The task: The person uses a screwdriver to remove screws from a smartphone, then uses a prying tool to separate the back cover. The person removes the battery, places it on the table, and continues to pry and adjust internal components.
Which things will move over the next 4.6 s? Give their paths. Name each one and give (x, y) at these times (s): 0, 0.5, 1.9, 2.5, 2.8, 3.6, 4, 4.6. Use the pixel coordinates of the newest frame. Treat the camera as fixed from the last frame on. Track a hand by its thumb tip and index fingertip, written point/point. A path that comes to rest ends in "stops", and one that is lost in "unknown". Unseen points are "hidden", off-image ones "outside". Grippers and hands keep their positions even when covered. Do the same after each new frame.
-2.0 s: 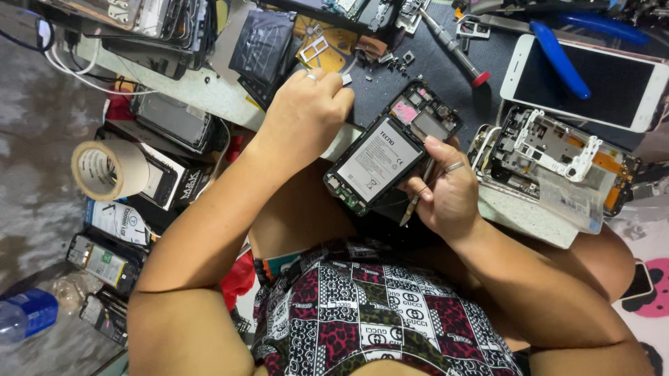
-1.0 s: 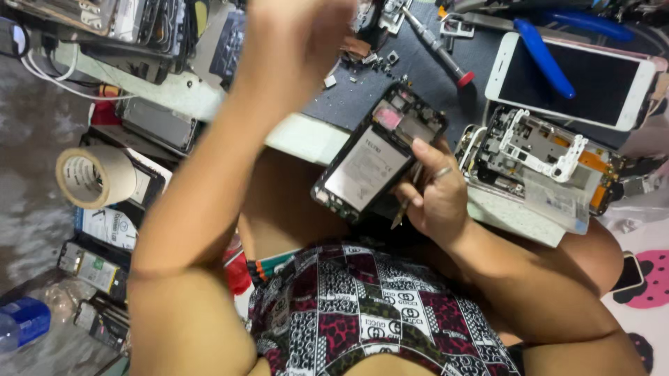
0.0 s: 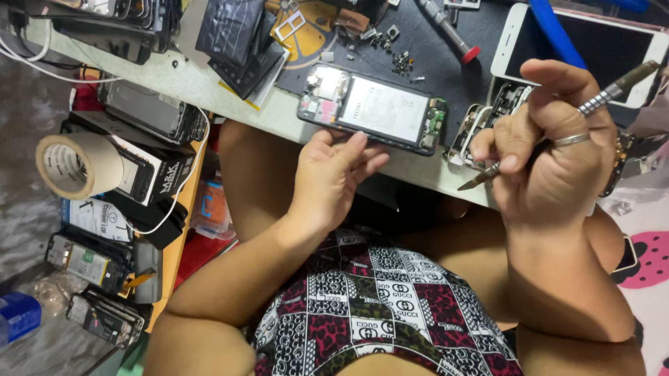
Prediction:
metal craft knife with patterned grip: (559, 125) (502, 161) (244, 123) (246, 111) (250, 115) (278, 120) (291, 126) (282, 121)
left hand: (359, 135)/(359, 128) (366, 175)/(367, 168) (287, 99)/(275, 92) (292, 95)/(279, 85) (293, 97)/(282, 86) (325, 110)/(320, 97) (338, 127)/(332, 120) (322, 122)/(316, 115)
right hand: (552, 97)/(533, 90) (517, 158)/(459, 150) (377, 137)/(373, 120) (385, 138)/(372, 121) (382, 137)/(372, 121) (385, 181)/(390, 136) (385, 175)/(391, 133) (390, 141)/(380, 123)

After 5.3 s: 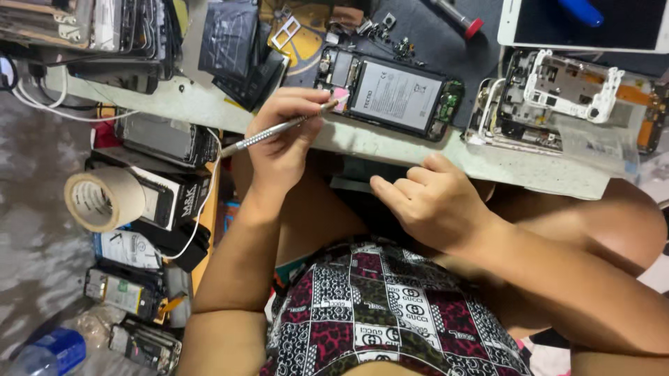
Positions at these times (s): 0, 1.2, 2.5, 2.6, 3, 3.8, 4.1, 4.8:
metal craft knife with patterned grip: (284, 125) (287, 135) (310, 166) (308, 160) (294, 154) (324, 176) (302, 164) (332, 179)
left hand: (321, 118)/(313, 110) (328, 131)/(323, 124) (336, 149)/(333, 148) (333, 146)/(332, 143) (324, 145)/(318, 138) (335, 163)/(335, 159) (328, 145)/(324, 144) (350, 162)/(342, 162)
right hand: (390, 195)/(377, 181) (414, 144)/(412, 114) (389, 124)/(380, 90) (387, 128)/(380, 92) (382, 129)/(376, 97) (380, 133)/(375, 97) (381, 132)/(380, 99) (382, 138)/(380, 99)

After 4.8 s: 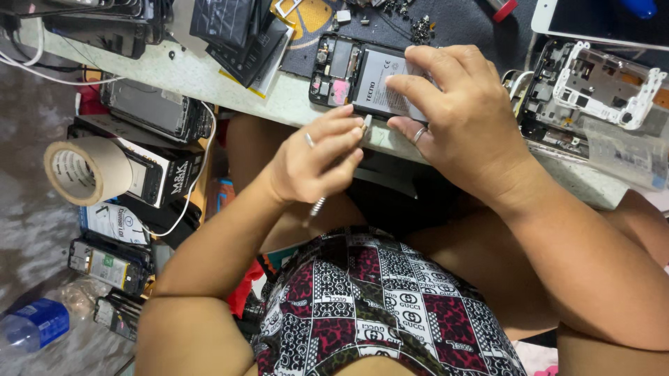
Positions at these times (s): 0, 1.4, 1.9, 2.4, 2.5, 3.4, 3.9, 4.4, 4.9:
metal craft knife with patterned grip: (339, 169) (351, 168) (329, 173) (301, 148) (304, 146) (323, 143) (345, 176) (355, 177) (326, 175)
left hand: (359, 151)/(351, 152) (373, 148)/(358, 159) (362, 145)/(365, 143) (348, 134)/(341, 132) (347, 137)/(341, 133) (359, 138)/(356, 132) (363, 162)/(367, 151) (376, 153)/(362, 161) (370, 146)/(365, 149)
right hand: (395, 127)/(398, 85) (404, 126)/(395, 81) (411, 126)/(394, 88) (401, 123)/(389, 83) stops

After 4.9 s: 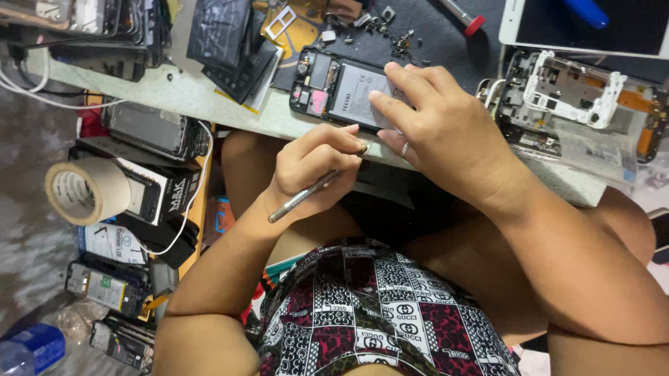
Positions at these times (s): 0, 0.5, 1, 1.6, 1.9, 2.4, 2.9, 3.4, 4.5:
metal craft knife with patterned grip: (318, 184) (331, 179) (318, 168) (328, 164) (341, 189) (333, 188) (325, 178) (334, 180) (309, 166)
left hand: (358, 154)/(353, 157) (366, 154)/(360, 155) (354, 152)/(352, 149) (359, 152)/(356, 149) (362, 169)/(361, 165) (361, 166)/(358, 169) (358, 152)/(355, 152) (364, 151)/(357, 155) (342, 151)/(338, 150)

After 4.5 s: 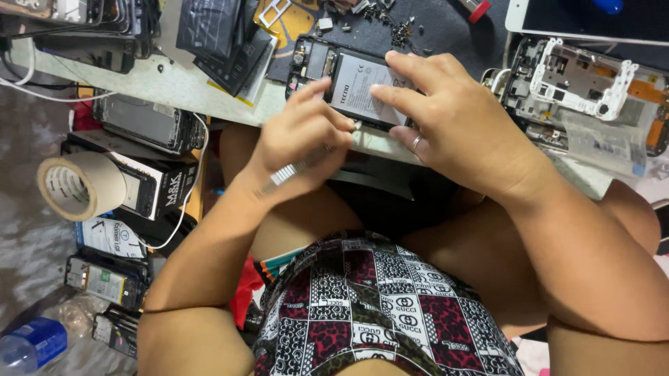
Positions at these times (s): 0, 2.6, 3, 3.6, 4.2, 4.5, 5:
metal craft knife with patterned grip: (308, 160) hidden hidden (405, 36) (427, 7) hidden hidden
thin flat metal prying tool: hidden hidden hidden (281, 16) (263, 109) (270, 112) (268, 109)
right hand: (397, 136)/(376, 88) (383, 128)/(377, 83) (384, 102)/(391, 60) (412, 78)/(395, 54) (431, 23)/outside outside (399, 103)/(400, 69)

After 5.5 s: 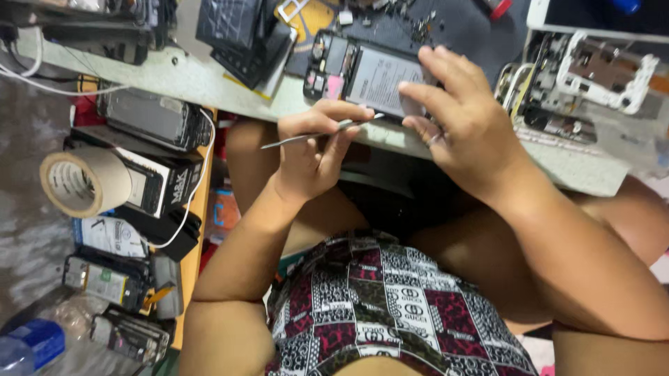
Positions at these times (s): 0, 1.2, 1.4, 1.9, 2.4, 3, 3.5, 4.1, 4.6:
thin flat metal prying tool: (321, 132) (360, 180) (332, 171) (332, 150) (351, 110) (362, 176) (355, 168) (364, 178) (361, 137)
left hand: (354, 127)/(330, 121) (373, 157)/(369, 165) (356, 149)/(345, 155) (367, 139)/(343, 134) (384, 109)/(365, 99) (382, 149)/(357, 165) (379, 145)/(359, 146) (384, 151)/(356, 169) (393, 134)/(379, 130)

